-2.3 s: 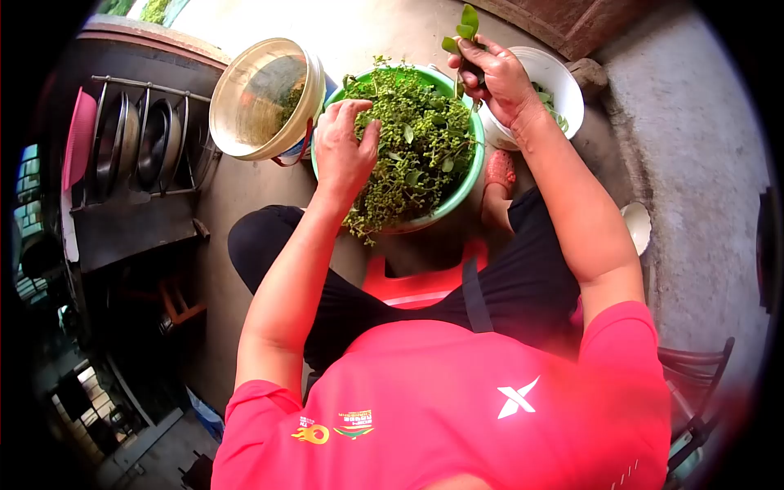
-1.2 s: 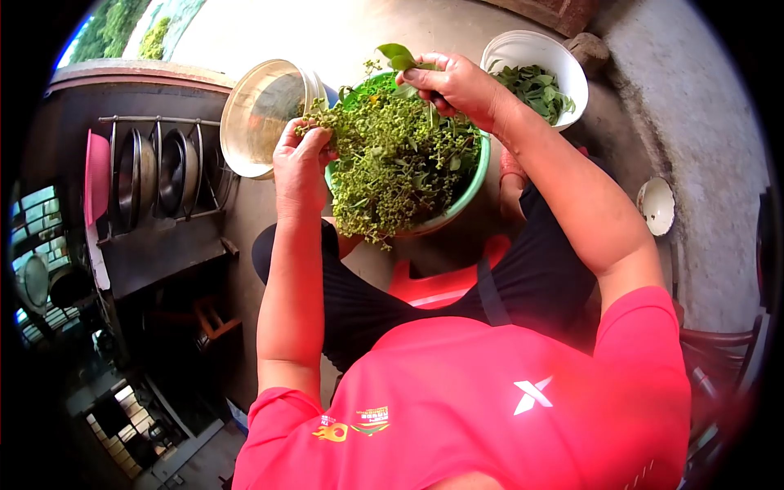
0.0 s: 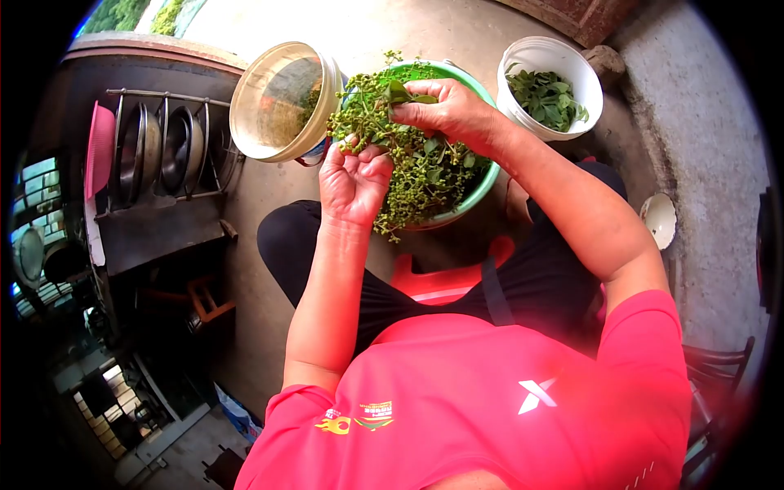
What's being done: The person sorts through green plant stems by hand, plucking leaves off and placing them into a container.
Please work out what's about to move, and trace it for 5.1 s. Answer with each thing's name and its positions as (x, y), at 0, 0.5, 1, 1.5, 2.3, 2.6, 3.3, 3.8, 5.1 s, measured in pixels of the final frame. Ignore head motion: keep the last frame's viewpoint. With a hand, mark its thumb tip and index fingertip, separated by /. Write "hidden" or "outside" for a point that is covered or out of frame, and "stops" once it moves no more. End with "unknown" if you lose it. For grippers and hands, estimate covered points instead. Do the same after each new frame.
bunch of green leaves: (404, 94) (420, 75) (392, 132) (408, 82) (564, 50) hidden hidden hidden hidden
green stem with berry clusters: (361, 116) (354, 124) (351, 117) (349, 126) (263, 96) hidden hidden hidden hidden
short green berry sprig: hidden hidden hidden hidden hidden hidden (377, 124) (365, 131) (299, 123)
left hand: (343, 137)/(351, 131) (335, 142)/(340, 137) (347, 133)/(344, 133) (334, 140)/(329, 140) (262, 103)/(249, 104) (362, 110)/(347, 97) (370, 133)/(363, 124) (346, 139)/(369, 129) (299, 132)/(312, 116)
right hand: (395, 109)/(388, 105) (420, 91)/(412, 96) (387, 141)/(384, 124) (412, 95)/(406, 98) (554, 60)/(561, 61) (547, 68)/(555, 56) (425, 95)/(417, 90) (399, 120)/(386, 119) (403, 108)/(405, 114)

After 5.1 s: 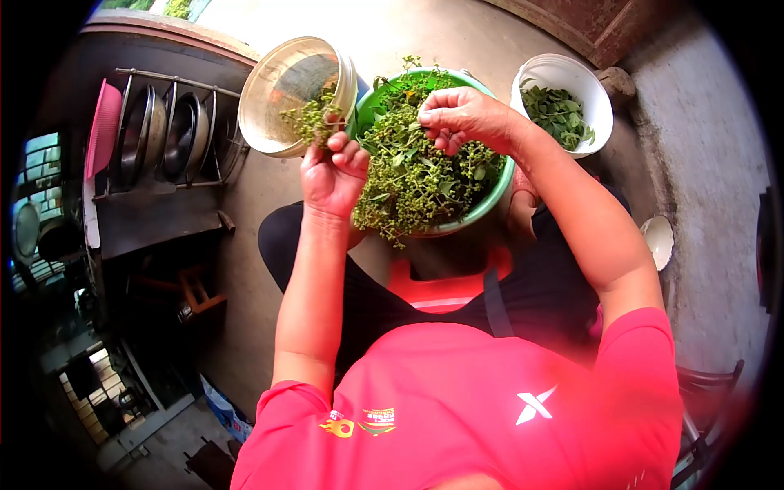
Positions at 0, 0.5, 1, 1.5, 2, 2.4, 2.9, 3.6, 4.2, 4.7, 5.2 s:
small bunch of plucked leaves: hidden (439, 96) (433, 123) (451, 102) (463, 86) (465, 89) hidden hidden hidden hidden hidden
branched green berry stem: hidden hidden hidden hidden hidden hidden hidden hidden (423, 124) (401, 117) (399, 117)
left hand: (314, 129)/(329, 114) (400, 222)/(370, 166) (374, 191)/(366, 176) (382, 183)/(371, 156) (427, 141)/(422, 124) (417, 148)/(409, 137) (405, 153)/(399, 141) (429, 135)/(419, 112) (432, 132)/(426, 131) (398, 122)/(394, 125) (389, 117)/(389, 116)
right hand: (423, 116)/(424, 122) (445, 89)/(446, 95) (429, 117)/(432, 122) (453, 95)/(443, 94) (466, 80)/(455, 78) (465, 81)/(453, 79) (490, 117)/(486, 102) (467, 103)/(470, 104) (544, 92)/(552, 73) (432, 108)/(440, 100) (431, 113)/(431, 105)

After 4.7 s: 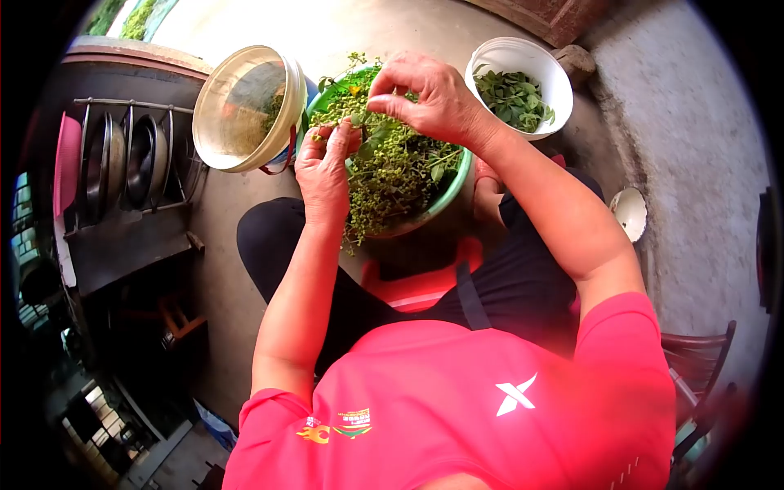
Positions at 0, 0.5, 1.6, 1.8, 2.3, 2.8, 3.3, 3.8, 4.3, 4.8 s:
branched green berry stem: (347, 119) (345, 119) (366, 131) (367, 130) (378, 135) (358, 137) (343, 134) (344, 139) (353, 140) (363, 139)
left hand: (344, 124)/(341, 127) (334, 120)/(335, 119) (364, 148)/(355, 139) (358, 149)/(357, 138) (356, 149)/(359, 136) (343, 145)/(345, 131) (320, 141)/(332, 128) (324, 137)/(344, 126) (341, 149)/(350, 134) (352, 147)/(355, 134)
right hand: (375, 106)/(384, 97) (377, 110)/(377, 102) (380, 92)/(383, 88) (410, 62)/(405, 61) (368, 105)/(372, 113) (376, 121)/(367, 124) (368, 109)/(371, 115) (362, 113)/(359, 130) (364, 111)/(374, 144) (366, 111)/(377, 122)

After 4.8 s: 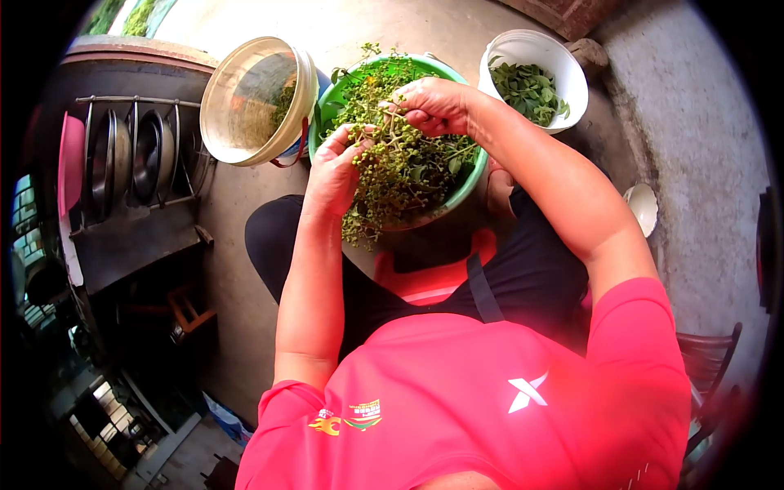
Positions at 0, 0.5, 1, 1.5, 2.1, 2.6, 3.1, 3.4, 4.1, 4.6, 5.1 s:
branched green berry stem: (380, 132) (372, 125) (354, 121) (338, 119) (311, 98) (338, 104) (322, 103) (291, 109) (289, 106) (278, 101) hidden
single green leaf: hidden hidden hidden hidden hidden hidden (363, 113) (372, 85) (365, 91) (432, 27) (432, 38)
left hand: (369, 140)/(371, 127) (362, 137)/(361, 117) (339, 135)/(340, 119) (321, 141)/(319, 124) (304, 120)/(312, 107) (359, 119)/(341, 106) (339, 113)/(324, 107) (308, 120)/(302, 118) (309, 119)/(303, 115) (266, 88)/(241, 83) (407, 119)/(403, 116)
right hand: (382, 103)/(394, 115) (425, 43)/(433, 53) (484, 38)/(482, 26) (392, 72)/(393, 70) (378, 79)/(380, 84) (367, 88)/(366, 79) (375, 105)/(377, 104) (378, 86)/(377, 84) (374, 94)/(376, 88) (436, 32)/(436, 32) (437, 43)/(437, 48)

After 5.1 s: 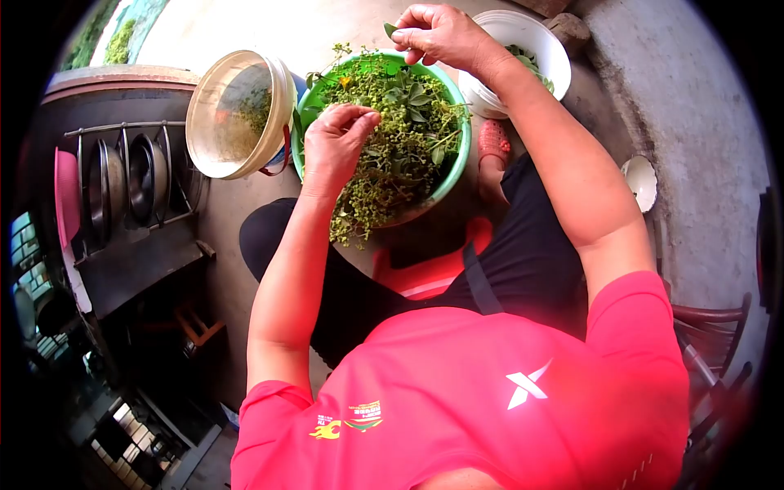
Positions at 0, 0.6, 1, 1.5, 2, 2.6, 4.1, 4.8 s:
single green leaf: (392, 31) (452, 6) hidden hidden hidden hidden hidden hidden
small green berry cluster: (374, 120) (253, 108) (249, 112) hidden hidden hidden hidden hidden
long thin berry stem: hidden hidden hidden hidden hidden (327, 143) (308, 73) (288, 91)
left hand: (378, 115)/(374, 112) (239, 114)/(248, 112) (295, 122)/(290, 114) (317, 152)/(321, 150) (300, 127)/(293, 130) (328, 133)/(326, 137) (263, 73)/(267, 75) (259, 121)/(270, 116)
right hand: (397, 35)/(398, 39) (455, 12)/(447, 14) (484, 26)/(490, 18) (397, 64)/(395, 59) (362, 130)/(358, 125) (347, 159)/(344, 155) (375, 112)/(386, 120) (371, 85)/(377, 92)

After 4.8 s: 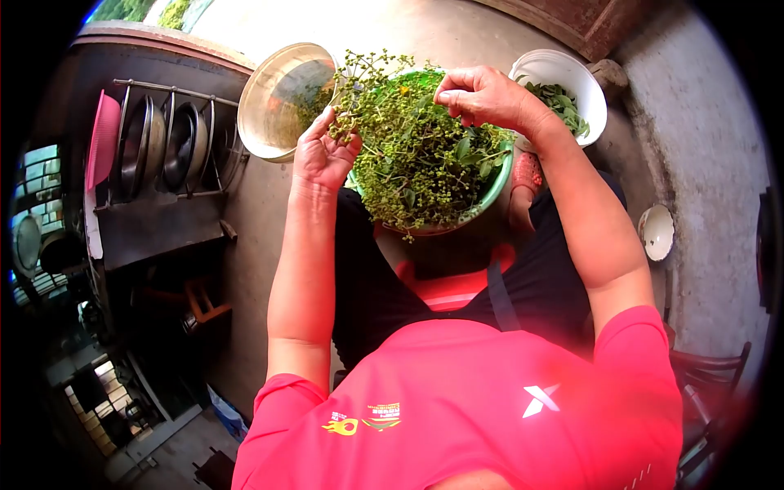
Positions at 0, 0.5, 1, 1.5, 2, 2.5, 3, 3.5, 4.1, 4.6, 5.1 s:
long thin berry stem: (358, 88) (311, 89) hidden hidden hidden hidden hidden hidden hidden hidden hidden
berry stem with yellowed leaves: hidden hidden hidden (380, 195) (380, 179) (368, 172) (360, 149) (393, 147) (383, 136) (386, 125) (392, 126)
left hand: (326, 109)/(336, 108) (287, 102)/(281, 101) (392, 205)/(391, 169) (379, 188)/(374, 178) (371, 164)/(366, 156) (349, 166)/(345, 156) (344, 136)/(336, 124) (385, 143)/(380, 128) (383, 132)/(377, 119) (395, 126)/(385, 115) (398, 127)/(387, 113)
right hand: (439, 98)/(443, 105) (441, 90)/(442, 96) (448, 98)/(447, 107) (432, 116)/(434, 118) (430, 216)/(411, 206) (438, 167)/(432, 170) (440, 184)/(438, 185) (408, 124)/(394, 122) (435, 117)/(424, 126) (403, 111)/(414, 117) (426, 74)/(429, 93)

